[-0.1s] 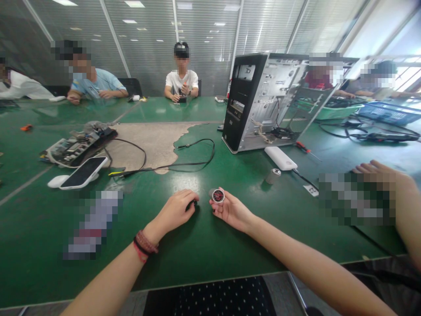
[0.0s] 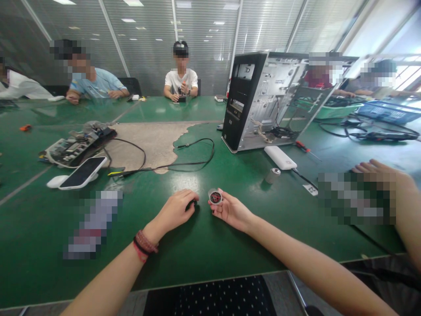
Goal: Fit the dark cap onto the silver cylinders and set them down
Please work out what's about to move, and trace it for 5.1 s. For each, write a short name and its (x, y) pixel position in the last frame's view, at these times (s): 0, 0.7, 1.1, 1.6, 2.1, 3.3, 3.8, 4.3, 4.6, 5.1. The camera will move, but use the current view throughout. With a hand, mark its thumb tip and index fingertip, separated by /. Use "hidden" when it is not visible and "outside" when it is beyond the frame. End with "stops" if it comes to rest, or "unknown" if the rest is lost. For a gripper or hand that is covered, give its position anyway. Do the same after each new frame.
silver metal cylinder: (214, 197) (220, 197) (208, 208) (206, 207) (204, 205) (204, 204) (205, 207) (200, 202) (201, 203) (203, 204)
left hand: (193, 205)/(199, 204) (194, 205)/(199, 204) (205, 205)/(207, 205) (208, 212)/(208, 202) (205, 210)/(205, 200) (206, 211)/(205, 202) (206, 213)/(207, 203) (202, 209)/(203, 200) (203, 210)/(205, 201) (204, 214)/(206, 202)
right hand: (217, 190)/(211, 198) (219, 188)/(213, 200) (210, 208)/(211, 196) (209, 214)/(205, 201) (210, 215)/(209, 190) (211, 211)/(207, 200) (211, 205)/(207, 204) (212, 208)/(210, 208) (213, 208)/(211, 207) (205, 214)/(204, 199)

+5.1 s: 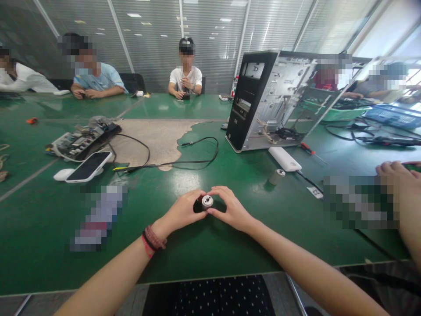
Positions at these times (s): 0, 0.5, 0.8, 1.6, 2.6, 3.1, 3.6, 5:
silver metal cylinder: (207, 202) (219, 194) (267, 178) (282, 176) (287, 188) stops
silver metal cylinder: (278, 176) (278, 176) (278, 176) (278, 176) (278, 176) (278, 176) (278, 176) (209, 199)
small dark cap: (215, 207) (215, 207) (215, 207) (215, 207) (305, 174) (291, 182) hidden (292, 183)
small dark cap: (282, 171) (282, 171) (282, 171) (282, 171) (282, 171) (282, 171) hidden (210, 192)
left hand: (208, 211)/(210, 200) (207, 219)/(207, 201) (206, 213)/(206, 202) (202, 207)/(205, 203) (201, 205)/(204, 203) (201, 205)/(204, 203) (201, 205)/(204, 203) (199, 202)/(202, 202)
right hand: (209, 211)/(208, 196) (221, 200)/(223, 185) (265, 178)/(265, 172) (263, 173)/(268, 173) (303, 173)/(303, 174) (292, 182)/(293, 184) unknown

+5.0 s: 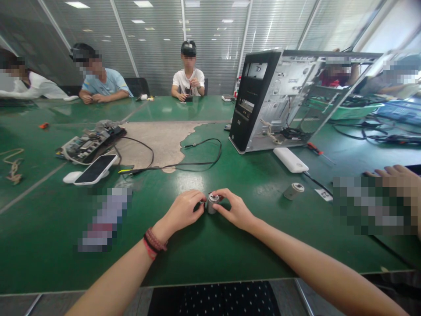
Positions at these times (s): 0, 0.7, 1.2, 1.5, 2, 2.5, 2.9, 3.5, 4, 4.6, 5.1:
silver metal cylinder: (212, 203) (225, 199) (217, 201) (216, 204) (215, 206) (214, 209) (212, 208) (212, 206) (211, 205) (210, 207) (251, 173)
small dark cap: (214, 196) hidden hidden hidden (215, 205) (215, 209) (214, 207) (220, 197) (218, 206) stops
left hand: (203, 205)/(206, 205) (203, 204)/(207, 203) (203, 204)/(207, 204) (206, 203)/(211, 204) (215, 214)/(214, 205) (212, 216)/(214, 208) (213, 215)/(215, 205) (212, 214)/(214, 203) (212, 214)/(212, 203) (213, 222)/(207, 206) (209, 215)/(209, 207)
right hand: (215, 206)/(213, 197) (223, 189)/(216, 200) (222, 192)/(219, 197) (218, 206)/(221, 198) (213, 214)/(215, 202) (218, 216)/(215, 206) (218, 211)/(214, 208) (224, 202)/(220, 200) (220, 209)/(217, 205) (211, 215)/(208, 199) (250, 176)/(251, 169)

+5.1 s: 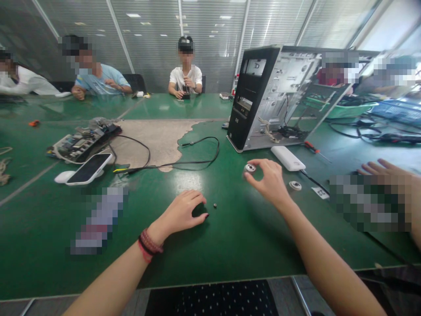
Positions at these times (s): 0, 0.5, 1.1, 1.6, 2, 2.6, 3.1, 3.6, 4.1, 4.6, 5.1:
silver metal cylinder: (293, 188) (293, 188) (293, 188) (293, 188) (293, 188) (292, 192) (242, 194) (216, 197) (224, 196) (217, 198) (213, 205)
silver metal cylinder: (249, 172) (278, 177) stops
small dark cap: (296, 184) (296, 184) (296, 184) (295, 185) (295, 185) (294, 185) hidden hidden hidden hidden (213, 203)
small dark cap: (215, 205) (215, 205) (215, 206) (285, 164) (280, 171) stops
left hand: (206, 215)/(206, 207) (206, 213)/(208, 208) (204, 210)/(207, 207) (204, 210)/(207, 208) (204, 210)/(207, 208) (204, 211)/(207, 209) (202, 207)/(204, 206) (208, 217)/(207, 207) (208, 211)/(206, 207) stops
right hand: (248, 175)/(249, 168) (277, 174)/(279, 171) (216, 207)/(215, 206) (286, 166)/(284, 165) (281, 172)/(281, 172) (288, 189)/(298, 179) (241, 189)/(244, 178) (218, 189)/(215, 190) (220, 185)/(216, 197) (220, 190)/(221, 189) (210, 212)/(213, 200)

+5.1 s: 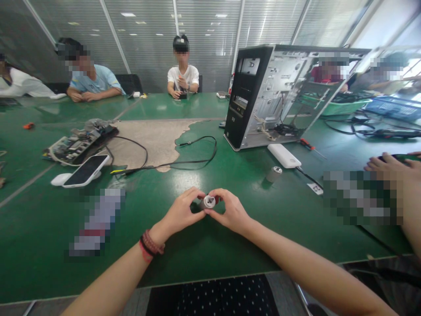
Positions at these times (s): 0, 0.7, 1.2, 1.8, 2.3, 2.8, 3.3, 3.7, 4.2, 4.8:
silver metal cylinder: (209, 203) (202, 200) (204, 205) (204, 206) (205, 204) (202, 204) (201, 205) (203, 205) (232, 178) (284, 188)
small dark cap: (209, 201) (199, 200) (207, 203) (207, 203) (211, 195) (211, 202) stops
left hand: (207, 210)/(208, 202) (202, 206)/(207, 194) (207, 214)/(207, 204) (207, 212)/(208, 203) (205, 212)/(207, 202) (202, 211)/(204, 203) (202, 215)/(201, 204) (198, 213)/(198, 204) (198, 209)/(198, 205) (196, 205)/(200, 202)
right hand: (207, 211)/(209, 199) (210, 209)/(211, 191) (213, 204)/(208, 198) (211, 206)/(207, 203) (215, 198)/(211, 196) (212, 206)/(209, 202) (205, 215)/(202, 198) (203, 214)/(201, 201) (232, 184)/(236, 173) (283, 190)/(289, 183)

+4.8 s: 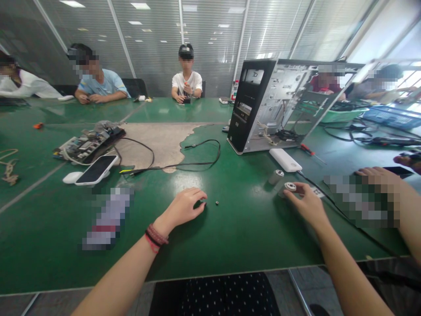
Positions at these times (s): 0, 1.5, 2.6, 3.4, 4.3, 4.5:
silver metal cylinder: (276, 177) (276, 177) (276, 177) (216, 195) (215, 202) (215, 201)
small dark cap: (217, 203) (300, 181) hidden (290, 184) stops
small dark cap: (280, 172) (280, 172) hidden (217, 193) (216, 200) (216, 199)
left hand: (204, 204)/(208, 201) (200, 200)/(202, 200) (199, 201)/(202, 202) (203, 202)/(206, 200) (213, 209)/(213, 199) (214, 211)/(213, 202)
right hand: (286, 192)/(291, 186) (302, 183)/(301, 182) (275, 176)/(280, 169) (218, 203)/(216, 189) (218, 212)/(216, 202) (218, 211)/(214, 202)

